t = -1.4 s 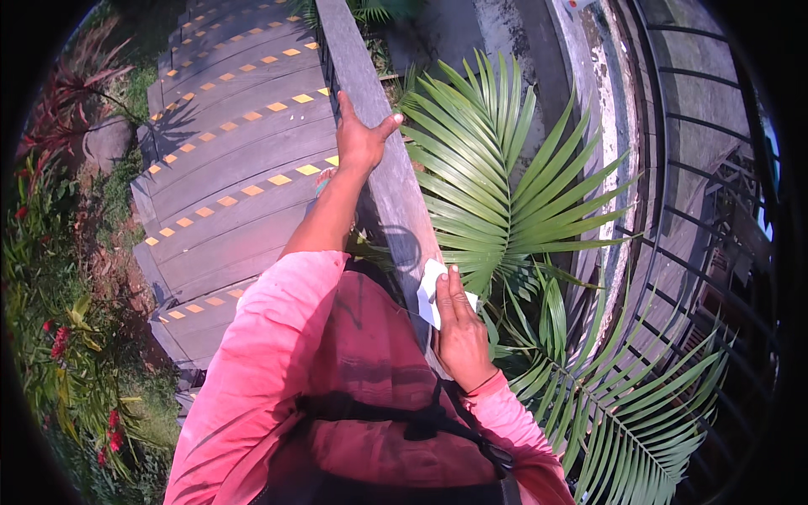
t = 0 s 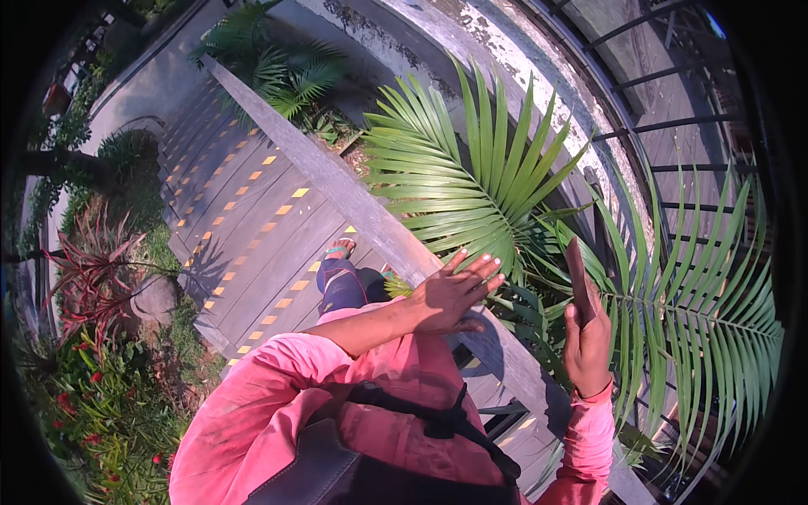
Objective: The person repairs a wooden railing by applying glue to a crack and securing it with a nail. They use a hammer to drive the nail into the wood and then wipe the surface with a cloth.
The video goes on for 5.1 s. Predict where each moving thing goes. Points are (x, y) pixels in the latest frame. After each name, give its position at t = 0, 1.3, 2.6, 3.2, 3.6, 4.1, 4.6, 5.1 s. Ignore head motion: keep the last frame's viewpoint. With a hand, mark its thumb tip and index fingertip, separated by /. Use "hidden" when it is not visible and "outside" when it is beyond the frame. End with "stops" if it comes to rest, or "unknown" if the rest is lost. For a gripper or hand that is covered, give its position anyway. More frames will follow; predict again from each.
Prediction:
brown sandpaper sheet: (578, 278) (359, 286) (573, 430) (544, 278) (343, 91) (387, 88) (460, 310) (452, 337)
hatchet with wooden handle: hidden (595, 192) (595, 192) (595, 192) (595, 192) (599, 190) (648, 215) (570, 341)
left hand: (481, 327)/(500, 272) (473, 247)/(477, 227) (471, 359)/(499, 343) (495, 270)/(500, 278) (345, 102)/(351, 104) (380, 68)/(385, 101) (487, 330)/(512, 321) (471, 349)/(486, 341)
right hand: (566, 306)/(572, 268) (388, 331)/(394, 291) (547, 446)/(581, 431) (542, 290)/(558, 293) (491, 63)/(491, 60) (595, 194)/(605, 200) (621, 235)/(645, 235) (565, 388)/(585, 347)

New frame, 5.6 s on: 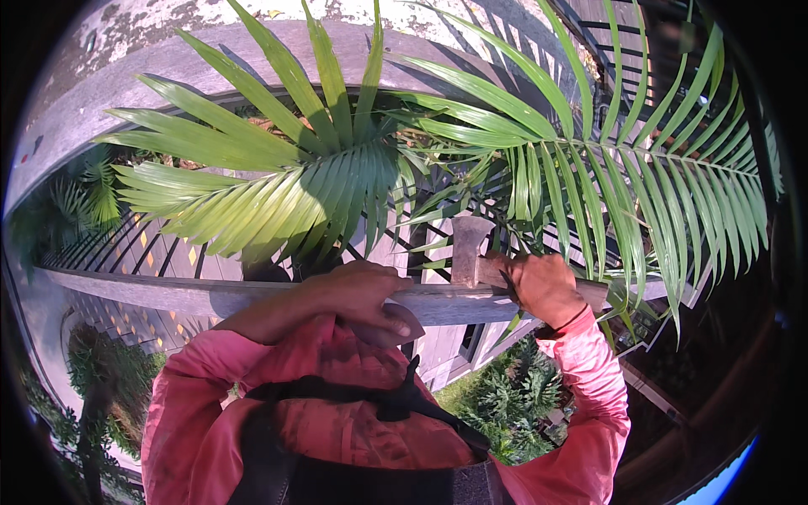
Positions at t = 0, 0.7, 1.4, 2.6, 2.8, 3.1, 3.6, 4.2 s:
brown sandpaper sheet: (389, 326) (345, 296) (62, 163) (410, 294) (457, 301) (538, 293) (601, 291) (612, 285)
hatchet with wooden handle: (480, 259) (521, 209) (452, 271) (514, 317) (538, 329) (549, 331) (594, 323) (626, 313)
small white glue bottle: hidden hidden hidden (464, 295) (521, 298) (594, 289) (643, 286) (648, 278)
left hand: (402, 336)/(407, 285) (369, 299)/(337, 282) unknown
right hand: (519, 267)/(521, 273) (498, 267)/(517, 229) (428, 323)/(449, 290) (516, 352)/(543, 335) (538, 360)/(556, 345) (552, 352)/(565, 342) (600, 339)/(605, 335) (634, 329)/(634, 323)

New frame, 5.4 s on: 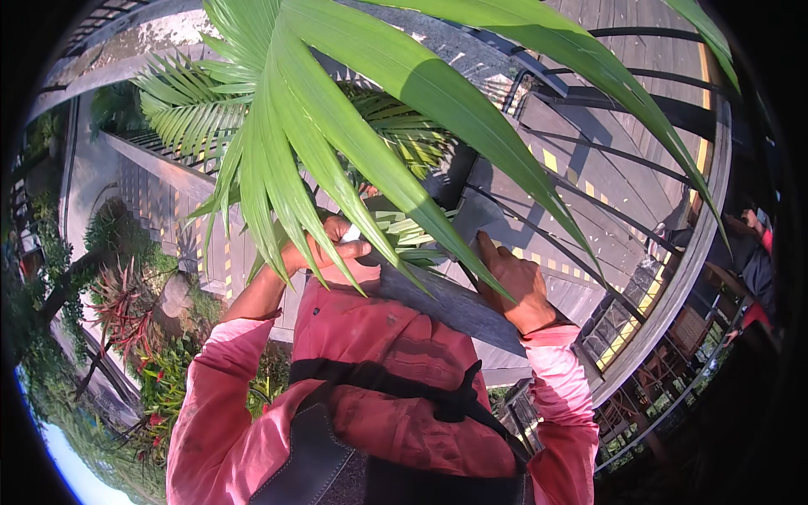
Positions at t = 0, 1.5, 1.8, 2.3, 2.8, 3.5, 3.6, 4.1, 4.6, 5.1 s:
brown sandpaper sheet: (353, 270) (278, 250) (285, 253) (285, 250) (281, 249) (344, 269) (365, 282) (491, 325) (509, 332) (494, 344)
hatchet with wooden handle: (472, 271) (391, 230) (366, 193) (344, 201) (382, 224) (475, 283) (491, 323) (508, 417) (486, 424) (493, 414)
small white glue bottle: (350, 235) hidden hidden (285, 210) (283, 209) (379, 243) (400, 260) (536, 306) (551, 312) (519, 329)
left hand: (368, 252)/(373, 242) (311, 233)/(313, 224) (306, 229)/(311, 222) (296, 227)/(293, 219) (289, 228)/(288, 208) (381, 272)/(375, 255) (405, 285)/(402, 264) (528, 329)/(516, 305) (541, 332)/(535, 313) (515, 339)/(535, 318)
right hand: (482, 278)/(482, 238) (419, 260)/(410, 223) (370, 208)/(369, 183) (354, 218)/(349, 199) (352, 223)/(353, 205) (447, 337)/(490, 287) (453, 366)/(501, 328) (470, 430)/(504, 420) (457, 430)/(482, 424) (469, 420)/(489, 415)

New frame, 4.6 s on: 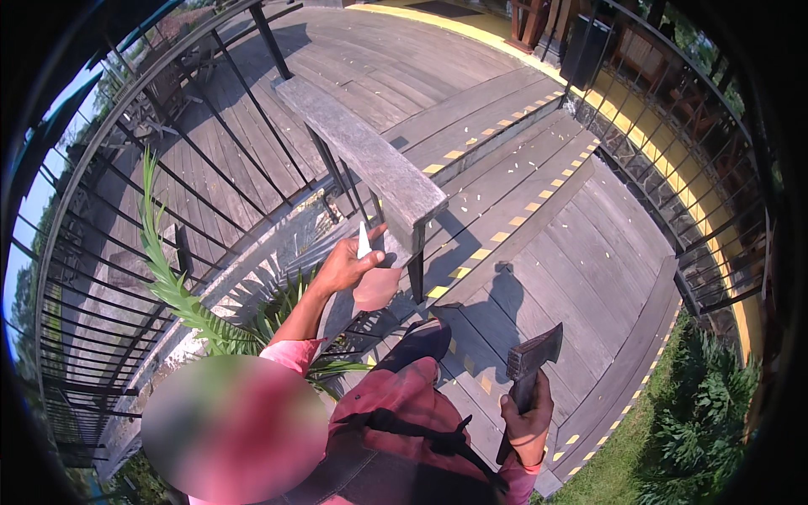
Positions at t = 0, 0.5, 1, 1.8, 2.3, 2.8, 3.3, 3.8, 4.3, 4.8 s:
brown sandpaper sheet: (376, 287) (382, 304) (386, 274) (428, 281) (403, 267) (416, 264) (463, 241) (459, 190) (453, 149) (445, 150)
hatchet with wooden handle: (530, 360) (532, 345) (507, 218) (466, 225) (461, 237) (484, 154) (376, 130) (310, 189) (353, 228) (349, 232)
small white glue bottle: (364, 245) (371, 277) (332, 222) (366, 252) (344, 237) (360, 244) (413, 244) (405, 209) (470, 195) (465, 194)
left hand: (381, 257)/(376, 259) (386, 283)/(376, 260) (354, 223)/(360, 240) (396, 235)/(370, 244) (377, 222)/(362, 229) (391, 228)/(382, 248) (431, 216)/(412, 242) (419, 190)/(407, 218) (441, 186)/(468, 184) (441, 184)/(456, 184)
right hand: (506, 399)/(528, 366) (509, 379)/(533, 351) (500, 256)/(510, 227) (477, 251)/(449, 223) (484, 272)/(468, 234) (502, 184)/(484, 163) (409, 132)/(391, 129) (338, 159)/(313, 177) (356, 184)/(345, 214) (354, 192)/(343, 221)

